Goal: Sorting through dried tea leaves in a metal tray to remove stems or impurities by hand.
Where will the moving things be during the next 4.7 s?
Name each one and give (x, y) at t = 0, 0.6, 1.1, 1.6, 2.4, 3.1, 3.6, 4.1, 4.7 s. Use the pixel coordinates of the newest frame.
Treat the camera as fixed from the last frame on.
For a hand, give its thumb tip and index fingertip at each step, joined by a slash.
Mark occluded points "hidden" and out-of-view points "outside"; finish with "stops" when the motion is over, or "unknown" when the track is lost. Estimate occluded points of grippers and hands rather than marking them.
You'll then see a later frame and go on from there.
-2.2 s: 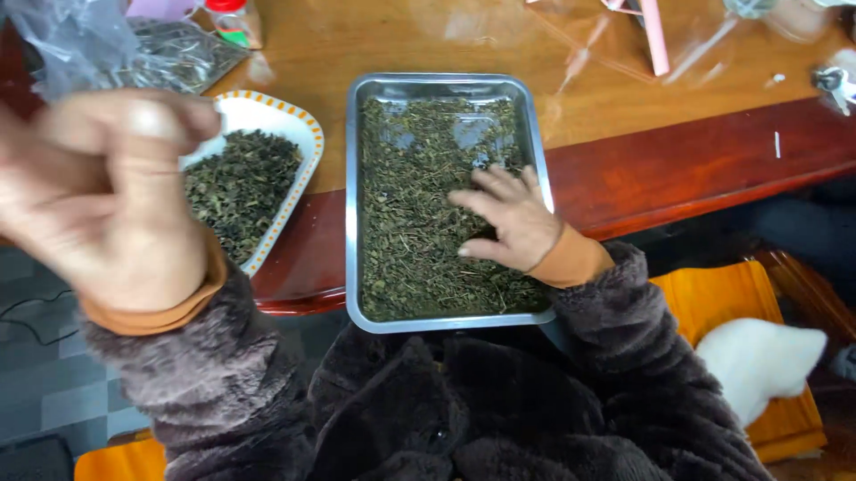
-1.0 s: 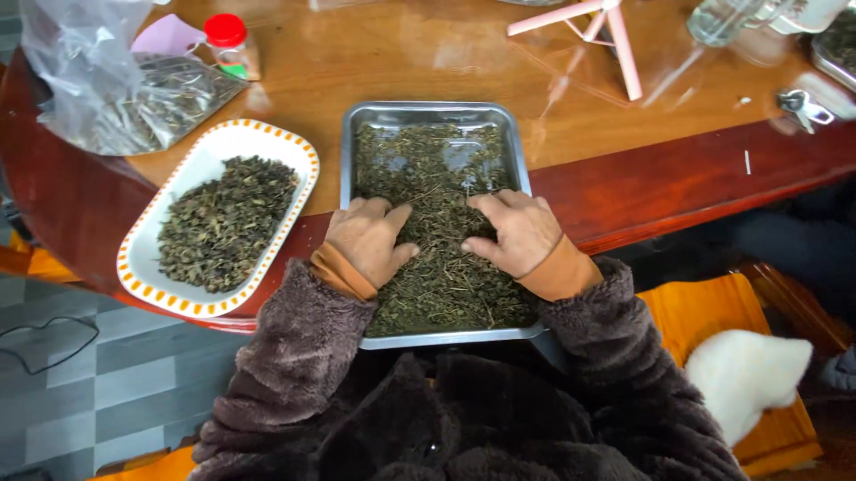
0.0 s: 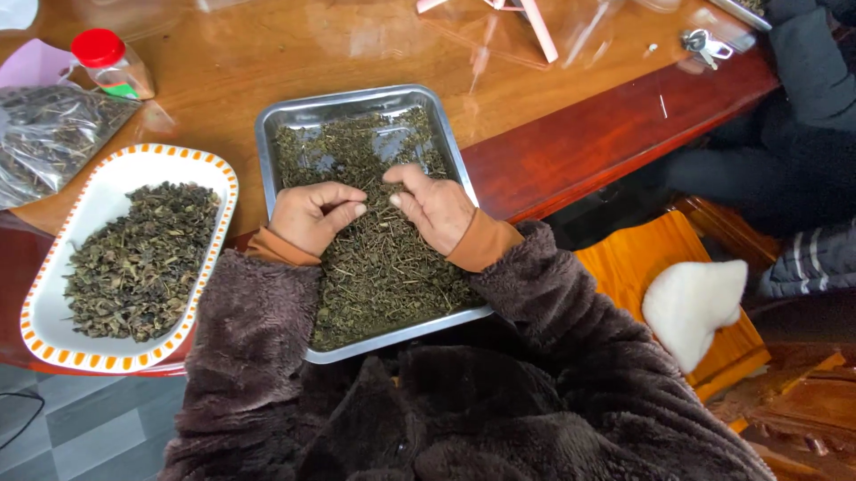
left hand: (364, 208)/(367, 198) (362, 206)/(365, 199) (357, 210)/(363, 198) (367, 209)/(364, 186) (342, 183)/(339, 167) (346, 187)/(342, 171) (347, 189)/(344, 173) (345, 185)/(345, 172) (330, 191)/(334, 184)
right hand: (398, 197)/(384, 183) (398, 194)/(391, 195) (400, 200)/(401, 200) (354, 192)/(365, 194) (396, 182)/(395, 180) (389, 200)/(394, 197) (379, 226)/(373, 216) (394, 200)/(393, 205) (417, 217)/(413, 207)

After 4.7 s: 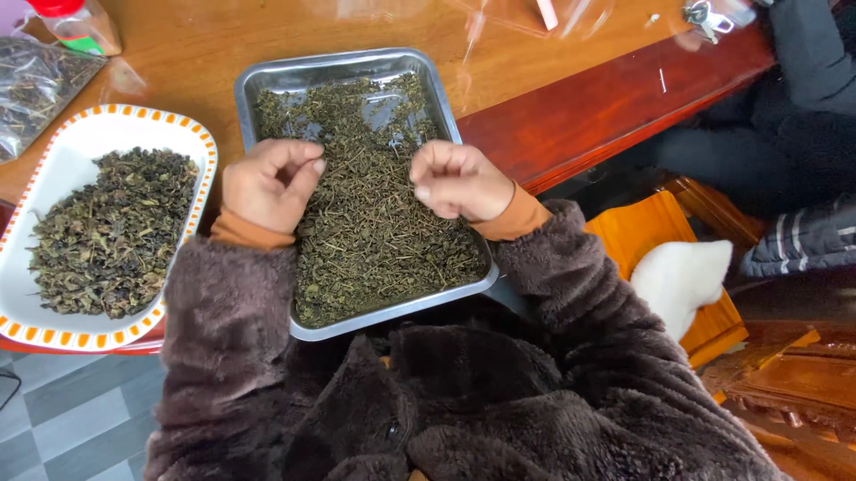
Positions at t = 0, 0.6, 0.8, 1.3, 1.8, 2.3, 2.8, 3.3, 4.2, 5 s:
pile of dried tea leaves with stems: (368, 211) (375, 205) (376, 208) (372, 204) (371, 220) (357, 226) stops
left hand: (321, 161)/(324, 153) (343, 245)/(338, 198) (356, 220)/(358, 181) (328, 153)/(338, 132) (310, 144)/(318, 124) (354, 177)/(355, 162) (360, 195)/(364, 182) (348, 164)/(347, 162) (280, 137)/(288, 125) (291, 140)/(295, 127)
right hand: (414, 190)/(409, 179) (424, 233)/(433, 204) (388, 208)/(405, 196) (401, 153)/(391, 129) (350, 195)/(343, 191) (396, 142)/(396, 149) (400, 162)/(389, 155) (390, 165)/(383, 163) (348, 205)/(347, 204) (367, 171)/(360, 170)

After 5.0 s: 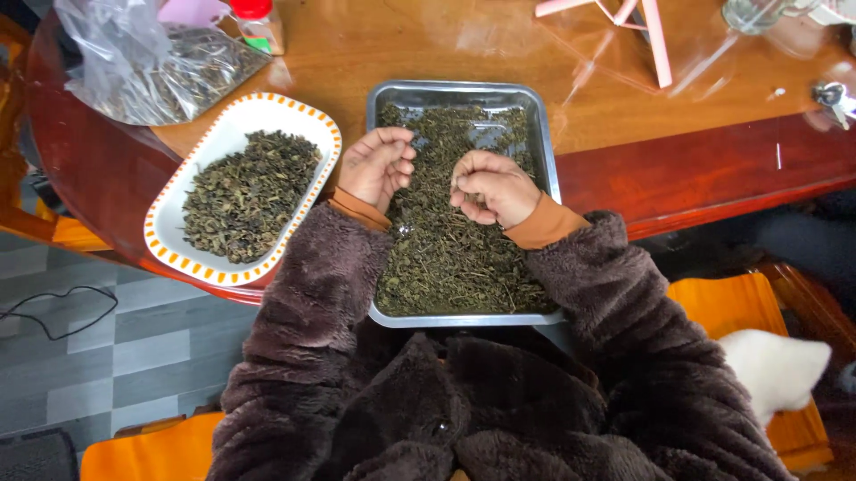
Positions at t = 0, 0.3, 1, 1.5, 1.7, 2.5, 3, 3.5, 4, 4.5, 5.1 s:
pile of dried tea leaves with stems: (448, 227) (448, 227) (448, 227) (448, 227) (448, 227) (448, 227) (448, 227) (448, 227) (456, 212) stops
small bunch of dried tea leaves: hidden hidden hidden hidden hidden hidden (445, 179) (520, 173) hidden hidden hidden
left hand: (402, 145)/(408, 135) (406, 150)/(410, 136) (406, 146)/(411, 128) (390, 128)/(401, 118) (372, 121)/(385, 112) (373, 122)/(386, 112) (376, 120)/(389, 112) (380, 125)/(390, 115) (383, 124)/(391, 121) (451, 187)/(450, 179) (445, 175)/(443, 168)
right hand: (462, 184)/(456, 181) (462, 187)/(451, 181) (455, 183)/(441, 175) (418, 201)/(418, 200) (399, 205)/(413, 199) (407, 225)/(419, 210) (448, 161)/(438, 188) (514, 136)/(504, 165) (477, 196)/(468, 191) (482, 219)/(483, 220) (479, 197)/(474, 191)

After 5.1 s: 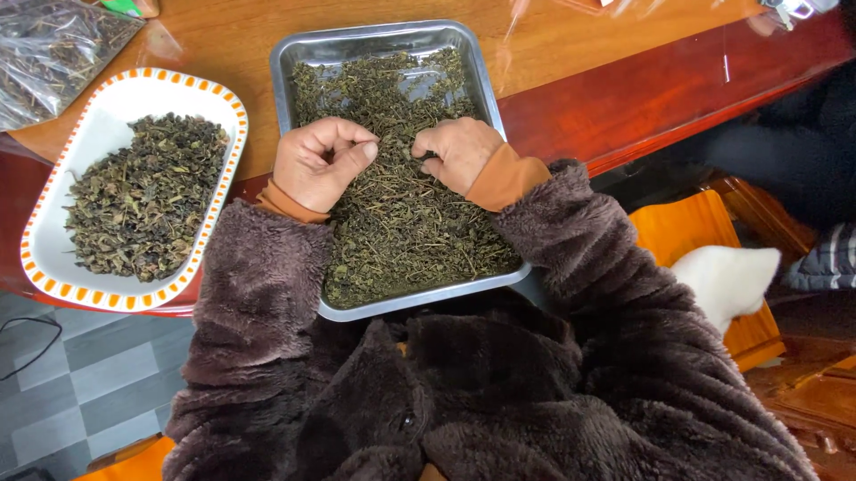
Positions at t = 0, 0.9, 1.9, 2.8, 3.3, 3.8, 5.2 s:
left hand: (377, 144)/(374, 137) (375, 145)/(372, 139) (377, 146)/(374, 141) (376, 145)/(374, 139) (388, 165)/(384, 152) (387, 177)/(390, 149) (366, 168)/(364, 158)
right hand: (423, 162)/(416, 156) (442, 116)/(443, 139) (428, 165)/(422, 162) (424, 150)/(429, 149) (441, 118)/(444, 122) (421, 176)/(418, 192) (443, 266)/(422, 278)

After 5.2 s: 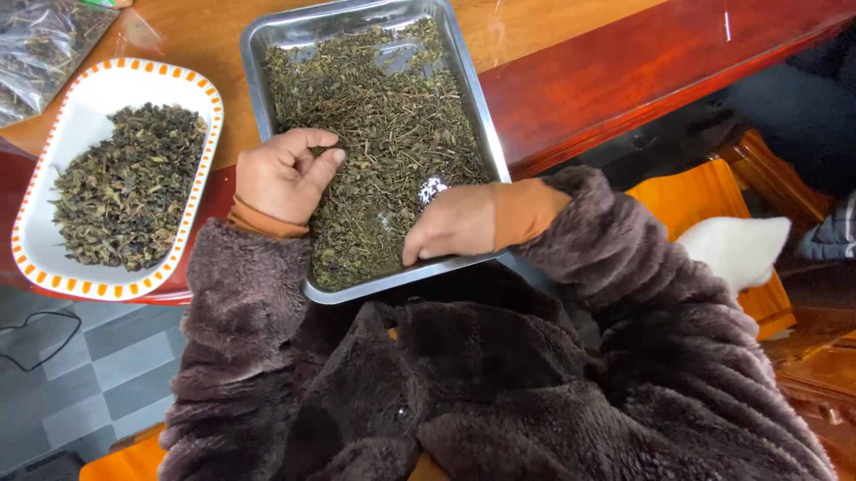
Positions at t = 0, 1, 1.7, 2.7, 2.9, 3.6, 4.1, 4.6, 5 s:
left hand: (339, 151)/(337, 141) (305, 139)/(299, 129) (340, 156)/(345, 146) (376, 185)/(385, 176) (378, 189)/(379, 182) (288, 113)/(294, 118) (282, 126)/(285, 114) (299, 134)/(304, 120) (302, 133)/(308, 121)
right hand: (418, 248)/(398, 260) (400, 172)/(381, 155) (383, 167)/(385, 178) (387, 133)/(388, 143) (400, 121)/(401, 136) (398, 144)/(411, 163) (355, 141)/(355, 146) (413, 147)/(399, 151) (398, 176)/(394, 180)

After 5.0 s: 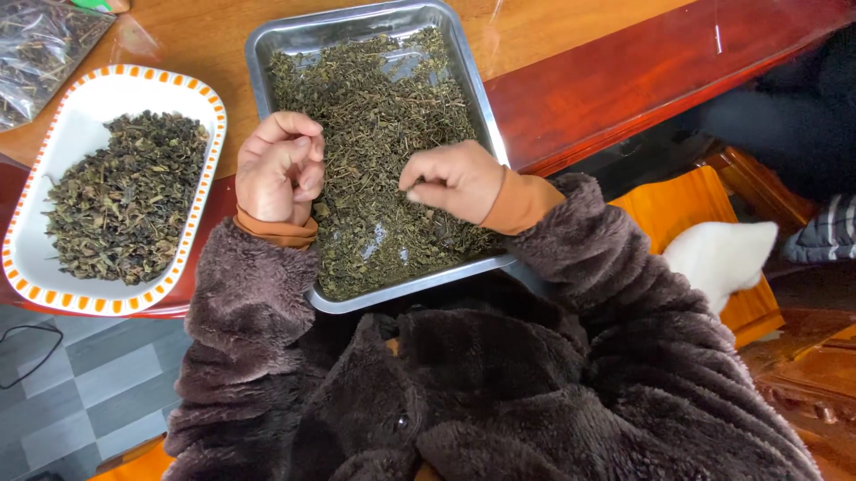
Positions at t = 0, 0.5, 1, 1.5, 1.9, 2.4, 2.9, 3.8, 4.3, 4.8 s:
small bunch of dried tea leaves: hidden (453, 103) hidden hidden hidden hidden (437, 125) (441, 116) (444, 111) hidden
left hand: (309, 141)/(316, 128) (353, 118)/(359, 106) (360, 140)/(366, 131) (368, 122)/(381, 123) (375, 122)/(384, 126) (326, 81)/(332, 78) (331, 85)/(338, 83) (314, 88)/(322, 76) (324, 86)/(329, 74) (331, 87)/(333, 77)
right hand: (407, 184)/(403, 188) (439, 83)/(429, 86) (396, 132)/(391, 123) (410, 96)/(409, 108) (428, 83)/(421, 104) (390, 150)/(387, 143) (424, 80)/(418, 104) (395, 99)/(394, 104) (414, 76)/(426, 104) (409, 128)/(408, 135)

